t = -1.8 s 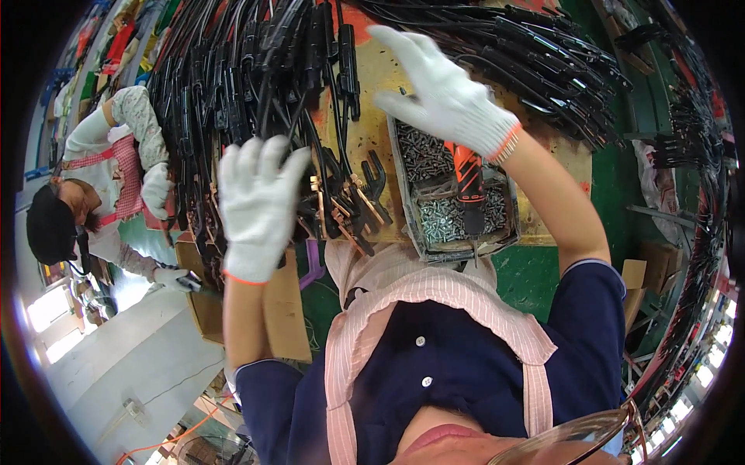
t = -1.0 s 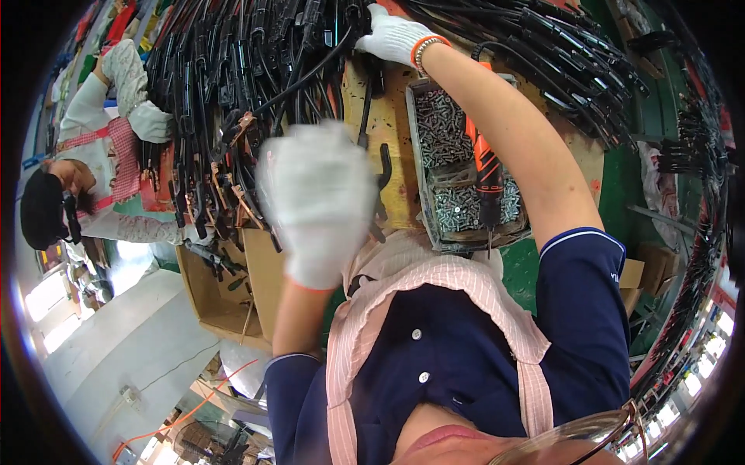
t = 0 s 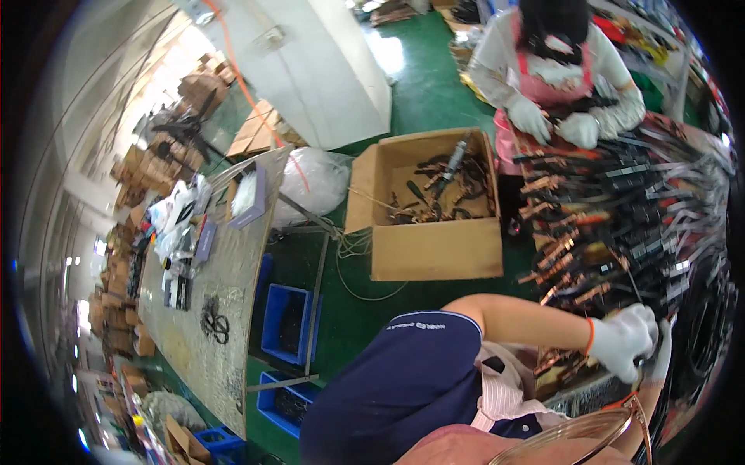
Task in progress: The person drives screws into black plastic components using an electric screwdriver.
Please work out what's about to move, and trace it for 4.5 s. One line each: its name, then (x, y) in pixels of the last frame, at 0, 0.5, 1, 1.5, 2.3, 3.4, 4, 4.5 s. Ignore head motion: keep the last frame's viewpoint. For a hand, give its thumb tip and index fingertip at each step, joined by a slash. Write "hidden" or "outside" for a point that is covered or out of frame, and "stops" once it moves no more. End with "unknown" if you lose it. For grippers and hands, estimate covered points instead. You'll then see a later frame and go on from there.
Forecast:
orange electric screwdriver: (610, 422) (610, 422) (610, 422) (610, 422) (610, 422) (611, 424) outside outside
black electrode holder with cable: (652, 343) (661, 352) (635, 377) (635, 384) (643, 364) (618, 397) (612, 395) (612, 394)
left hand: (628, 377)/(635, 354) (634, 389)/(637, 371) (624, 369)/(634, 340) (616, 383)/(644, 355) (653, 340)/(661, 328) (584, 419)/(590, 405) (582, 418)/(593, 400) (583, 416)/(588, 399)
right hand: (662, 320)/(652, 319) (667, 336)/(657, 332) (668, 350)/(661, 351) (671, 344)/(665, 348) (678, 337)/(674, 340) (600, 417)/(614, 416) unknown

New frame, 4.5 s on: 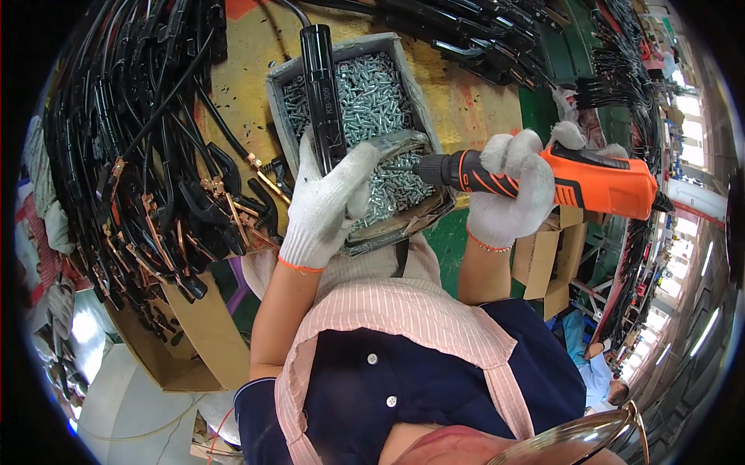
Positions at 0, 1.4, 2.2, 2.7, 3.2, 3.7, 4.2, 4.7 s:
orange electric screwdriver: (545, 179) (521, 157) (528, 223) (549, 181) (515, 32) (489, 15) (513, 32) (560, 131)
black electrode holder with cable: (324, 107) (334, 114) (344, 114) (335, 110) (322, 120) (304, 118) (308, 119) (338, 106)
left hand: (368, 149)/(343, 130) (289, 133)/(352, 132) (312, 130)/(357, 128) (306, 136)/(365, 157) (366, 169)/(334, 138) (347, 182)/(332, 136) (357, 180)/(334, 142) (391, 155)/(334, 125)
right hand: (531, 163)/(576, 128) (555, 133)/(567, 114) (501, 207)/(574, 172) (513, 195)/(637, 146) (546, 33)/outside (524, 24)/outside (551, 20)/(555, 3) (610, 120)/(613, 96)

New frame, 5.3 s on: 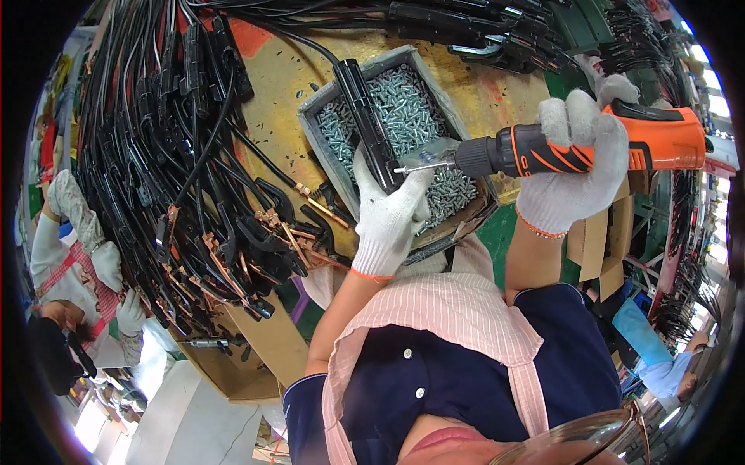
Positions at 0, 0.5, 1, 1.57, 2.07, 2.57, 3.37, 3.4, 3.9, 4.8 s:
orange electric screwdriver: (582, 146) (574, 145) (574, 149) (562, 165) (628, 170) (634, 180) (363, 118) (377, 109) stops
black electrode holder with cable: (370, 130) (371, 129) (376, 129) (377, 130) (368, 120) outside hidden hidden hidden hidden
black electrode holder with cable: (234, 60) (234, 60) (234, 60) (234, 60) (234, 60) (234, 60) (234, 60) (234, 60) (232, 45) (237, 125)
left hand: (426, 172)/(367, 146) (426, 172)/(363, 148) (425, 173)/(374, 147) (422, 172)/(375, 146) (425, 165)/(397, 142) (599, 58)/(557, 10) (186, 227)/(165, 213) (185, 225)/(164, 211) (206, 195)/(187, 180) (188, 176)/(174, 147)
right hand: (607, 134)/(622, 90) (587, 128)/(598, 83) (573, 130)/(595, 65) (517, 149)/(592, 102) (649, 161)/(668, 148) (650, 164)/(657, 147) (327, 100)/(315, 20) (311, 97)/(297, 20) (224, 39)/(237, 39) (163, 66)/(177, 85)

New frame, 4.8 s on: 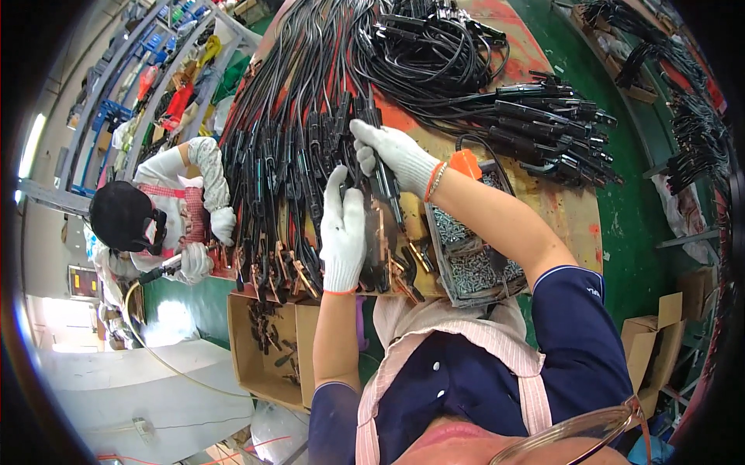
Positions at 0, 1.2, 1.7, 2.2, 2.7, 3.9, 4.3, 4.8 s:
orange electric screwdriver: (471, 192) (471, 192) (483, 198) (623, 274) (603, 266) (573, 232) (565, 234) (581, 236)
black electrode holder with cable: (384, 180) (400, 158) (446, 207) (454, 204) (457, 209) (463, 214) stops
left hand: (354, 192)/(346, 173) (430, 186)/(415, 170) (469, 244)/(463, 230) (475, 233)/(473, 230) (484, 239)/(472, 223) (429, 223)/(472, 227) (427, 222)/(471, 224) (486, 237)/(477, 227)
right hand: (357, 122)/(361, 138) (386, 132)/(409, 109) (476, 220)/(493, 180) (639, 285)/(668, 212) (593, 256)/(655, 235) (597, 210)/(607, 203) (588, 213)/(596, 204) (603, 217)/(618, 204)

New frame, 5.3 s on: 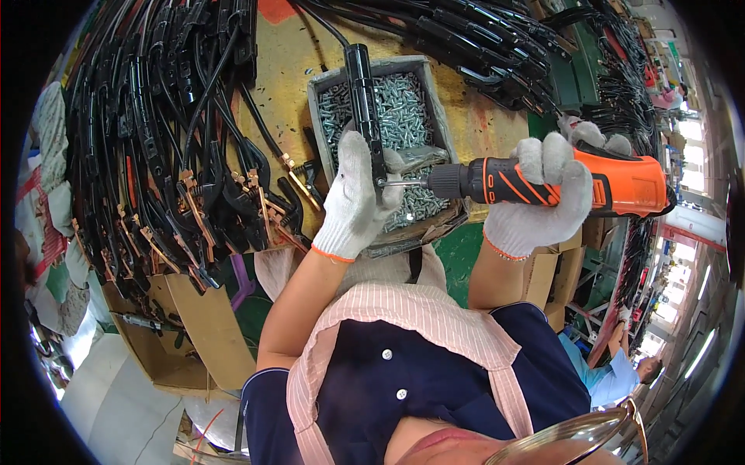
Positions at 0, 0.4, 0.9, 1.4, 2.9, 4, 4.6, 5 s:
orange electric screwdriver: (549, 184) (551, 191) (541, 174) (563, 86) (550, 135) (556, 155) (532, 112) (512, 89)
left hand: (346, 131)/(398, 165) (337, 133)/(368, 126) (318, 138)/(362, 130) (391, 166)/(356, 143) (404, 161)/(361, 136) (405, 163)/(355, 135) (408, 171)/(361, 139) (410, 174)/(364, 140)
right hand: (577, 175)/(616, 141) (550, 168)/(631, 154) (516, 172)/(632, 137) (549, 82)/(619, 72) (582, 125)/(620, 111) (583, 156)/(646, 134) (537, 102)/(625, 76) (520, 95)/(589, 65)

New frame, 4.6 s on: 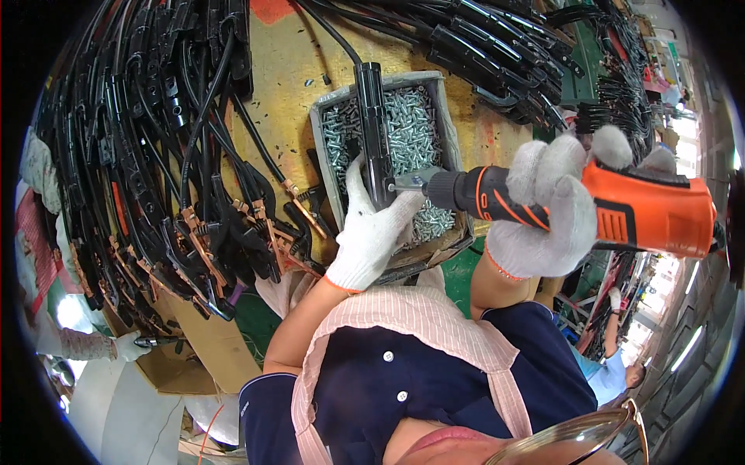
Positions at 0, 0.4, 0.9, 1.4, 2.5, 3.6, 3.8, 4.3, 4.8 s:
orange electric screwdriver: (573, 205) (568, 200) (627, 232) (622, 247) (455, 136) (455, 136) (455, 136) (455, 136) (423, 122)
black electrode holder with cable: (375, 139) (379, 140) (364, 136) (561, 55) hidden hidden hidden hidden hidden
black electrode holder with cable: (240, 56) (240, 56) (240, 56) (240, 56) (240, 20) (333, 54) (308, 92) (321, 93) (361, 166)
left hand: (417, 198)/(366, 155) (420, 199)/(369, 156) (410, 189)/(375, 154) (579, 65)/(572, 62) (269, 226)/(247, 225) (292, 181)/(266, 110) (266, 139)/(233, 81) (305, 138)/(293, 98) (405, 237)/(384, 197)
right hand: (577, 187)/(658, 155) (567, 188)/(633, 153) (609, 207)/(641, 187) (625, 240)/(641, 235) (269, 33)/outside outside (300, 12)/(300, 20) outside (407, 147)/(444, 91)

